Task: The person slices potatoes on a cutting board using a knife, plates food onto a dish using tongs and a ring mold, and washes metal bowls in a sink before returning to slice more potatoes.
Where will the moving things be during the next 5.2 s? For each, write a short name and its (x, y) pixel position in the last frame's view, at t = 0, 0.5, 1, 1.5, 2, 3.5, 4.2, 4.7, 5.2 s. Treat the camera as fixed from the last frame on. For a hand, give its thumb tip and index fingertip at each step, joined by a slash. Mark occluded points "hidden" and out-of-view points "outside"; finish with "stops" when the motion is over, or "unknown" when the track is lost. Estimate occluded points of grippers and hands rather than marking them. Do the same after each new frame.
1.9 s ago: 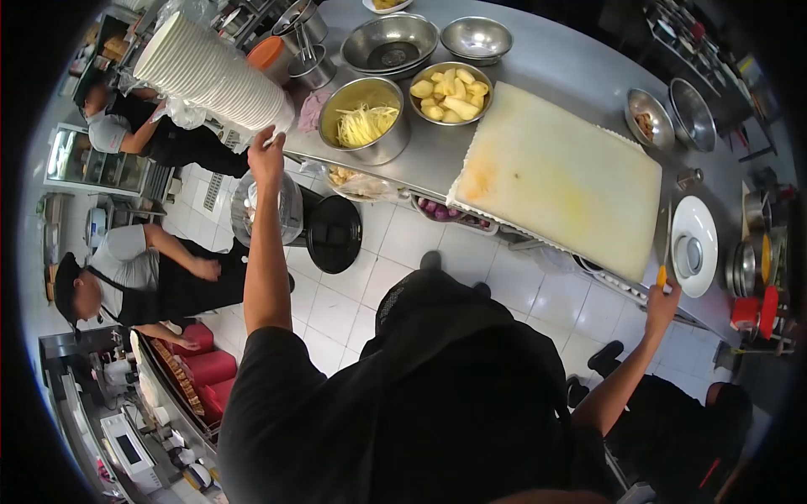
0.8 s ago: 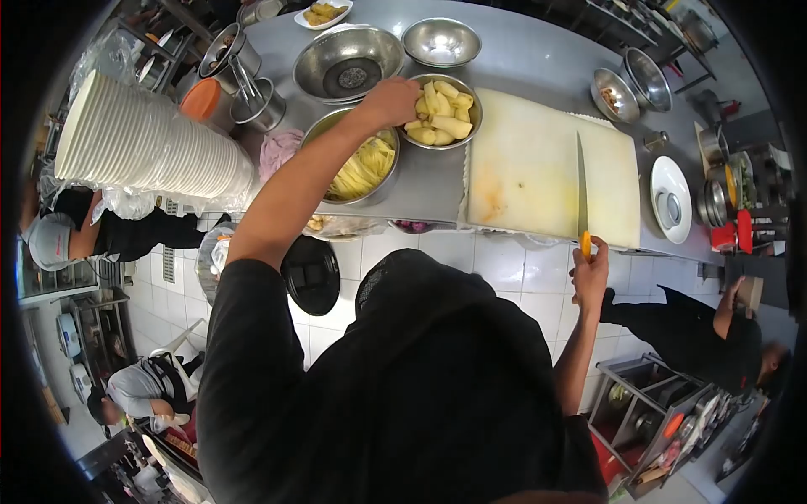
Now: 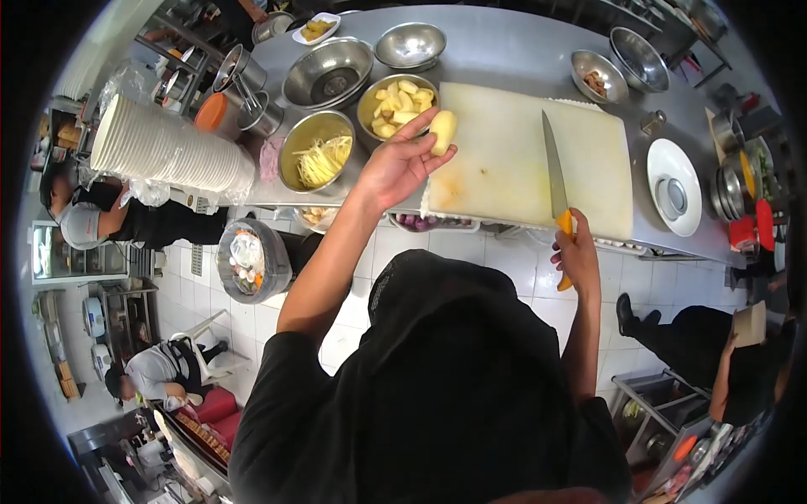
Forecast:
chef's knife with orange handle: (559, 195) (562, 200) (581, 211) (595, 219) (565, 200) (492, 227) (512, 229) (514, 226) (507, 215)
peeled potato piece: (443, 131) (447, 155) (457, 154) (460, 153) (457, 156) (456, 161) (478, 166) stops
left hand: (431, 137)/(440, 114) (441, 167)/(443, 142) (458, 167)/(458, 142) (465, 174)/(459, 138) (461, 174)/(454, 141) (453, 163)/(454, 150) (473, 166)/(476, 154) (475, 160)/(478, 155) (467, 162)/(470, 156)
right hand: (562, 233)/(571, 211) (564, 230)/(568, 210) (582, 241)/(586, 225) (596, 247)/(597, 239) (575, 230)/(575, 220) (491, 260)/(511, 228) (512, 263)/(523, 250) (515, 259)/(525, 248) (505, 247)/(515, 240)

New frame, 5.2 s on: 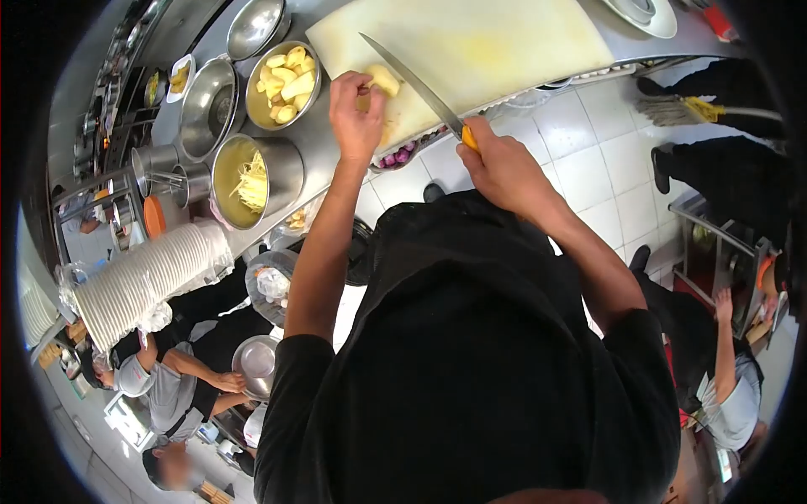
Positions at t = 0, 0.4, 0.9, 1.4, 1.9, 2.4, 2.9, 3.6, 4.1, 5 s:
chef's knife with orange handle: (446, 113) (440, 115) (431, 106) (424, 104) (402, 87) (427, 90) (427, 109) (415, 100) (414, 91) (419, 108)
right hand: (466, 149)/(474, 133) (462, 149)/(469, 129) (459, 144)/(467, 130) (451, 142)/(459, 122) (413, 110)/(423, 97) (442, 123)/(456, 108) (445, 144)/(458, 131) (427, 127)/(442, 114) (427, 121)/(444, 110) (438, 143)/(452, 132)

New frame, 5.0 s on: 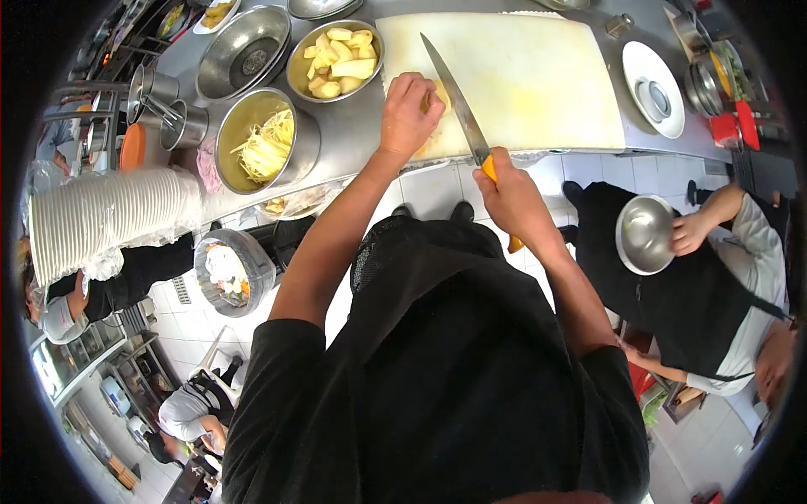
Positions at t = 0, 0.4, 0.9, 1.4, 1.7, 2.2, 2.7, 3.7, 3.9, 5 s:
chef's knife with orange handle: (474, 136) (463, 115) (467, 108) (464, 116) (463, 113) (453, 106) (459, 107) (510, 118) (518, 126) (493, 124)
peeled potato piece: (439, 96) (437, 94) (441, 95) (438, 98) (437, 96) (438, 97) (440, 102) (413, 84) (414, 86) (414, 92)
bunch of thin-cut potato pieces: hidden hidden hidden hidden hidden (454, 97) hidden hidden hidden (470, 110)
left hand: (432, 94)/(431, 89) (433, 95)/(431, 89) (433, 97)/(432, 91) (433, 97)/(432, 91) (432, 96)/(432, 90) (432, 97)/(432, 89) (443, 119)/(438, 89) (447, 107)/(449, 93) (441, 93)/(443, 86) (464, 125)/(470, 114)
right hand: (481, 173)/(494, 167) (467, 146)/(481, 141) (472, 141)/(487, 136) (469, 149)/(484, 143) (467, 142)/(482, 132) (454, 135)/(467, 134) (458, 133)/(470, 133) (513, 148)/(519, 150) (518, 156)/(523, 156) (502, 155)/(507, 136)

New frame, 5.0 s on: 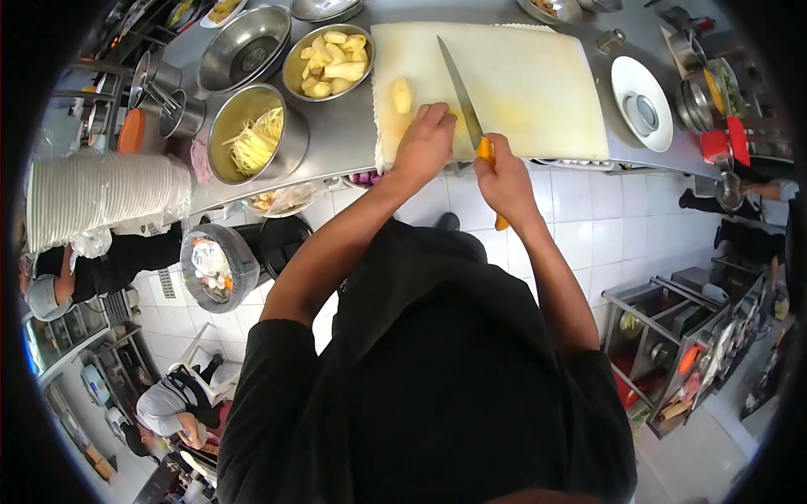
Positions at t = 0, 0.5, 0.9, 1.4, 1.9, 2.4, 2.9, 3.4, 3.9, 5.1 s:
chef's knife with orange handle: (474, 129) (477, 132) (470, 130) (465, 120) (463, 117) (460, 113) (461, 117) (454, 105) (456, 120) (454, 109)
left hand: (447, 129)/(453, 119) (449, 127)/(453, 121) (451, 126)/(455, 124) (451, 128)/(452, 123) (449, 126)/(452, 124) (446, 127)/(447, 126) (444, 130)/(448, 127) (441, 130)/(442, 131) (439, 130)/(441, 130) (439, 124)/(443, 124)
right hand: (482, 159)/(488, 141) (485, 162)/(491, 138) (478, 164)/(484, 121) (474, 156)/(479, 114) (470, 148)/(477, 104) (465, 147)/(473, 103) (466, 149)/(474, 104) (462, 139)/(469, 95) (463, 150)/(469, 104) (462, 138)/(469, 95)

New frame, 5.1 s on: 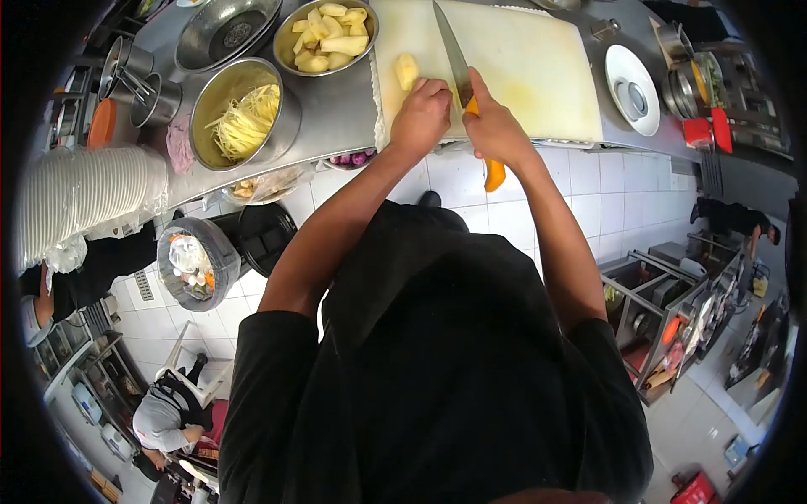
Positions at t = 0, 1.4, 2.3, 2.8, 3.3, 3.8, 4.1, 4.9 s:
chef's knife with orange handle: (464, 88) (468, 78) (464, 89) (496, 92) (478, 105) (527, 104) (549, 73) (543, 67)
steel pot of potato strips: (243, 113) (243, 113) (243, 113) (243, 113) (243, 113) (243, 113) (243, 113) (261, 171)
left hand: (444, 103)/(449, 103) (448, 102)/(451, 100) (489, 67)/(485, 63) (467, 67)/(460, 58) (512, 65)/(503, 62) (364, 113)/(360, 107) (278, 166)/(285, 174) (231, 215)/(228, 213)
right hand: (473, 118)/(478, 75) (475, 111)/(485, 66) (481, 139)/(496, 118) (512, 143)/(523, 120) (499, 157)/(511, 136) (534, 142)/(534, 126) (551, 106)/(558, 87) (497, 91)/(497, 84)

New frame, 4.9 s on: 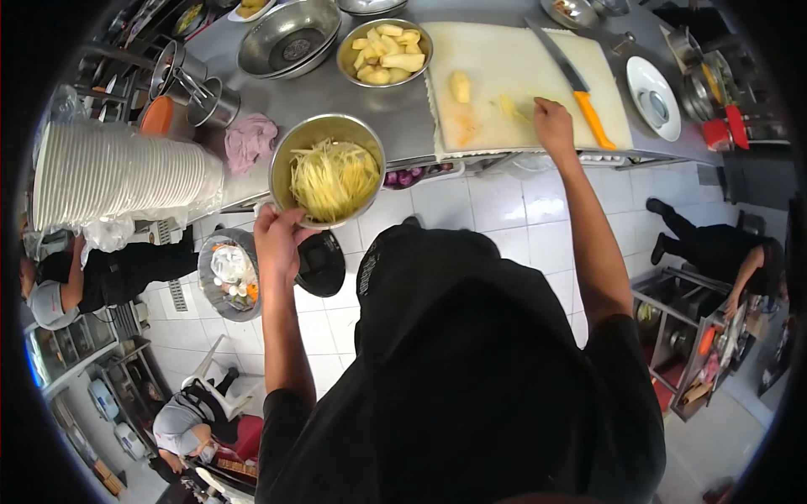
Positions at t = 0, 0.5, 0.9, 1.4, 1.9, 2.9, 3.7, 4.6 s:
steel pot of potato strips: (328, 170) (436, 216) (493, 201) (546, 212) (543, 192) (290, 116) stops
bunch of thin-cut potato pieces: (509, 108) (508, 99) (533, 148) (558, 214) hidden hidden hidden hidden
left hand: (297, 208)/(294, 207) (397, 245)/(392, 239) (468, 213)/(463, 210) (524, 214)/(520, 211) (521, 210)/(518, 200) (276, 154)/(278, 169) (527, 110)/(526, 100) (538, 114)/(537, 105)
right hand: (537, 105)/(536, 99) (493, 104)/(505, 94) (510, 131)/(512, 132) (561, 208)/(558, 206) (590, 192)/(590, 184) (589, 179)/(591, 177) (595, 127)/(599, 114) (622, 165)/(625, 160)

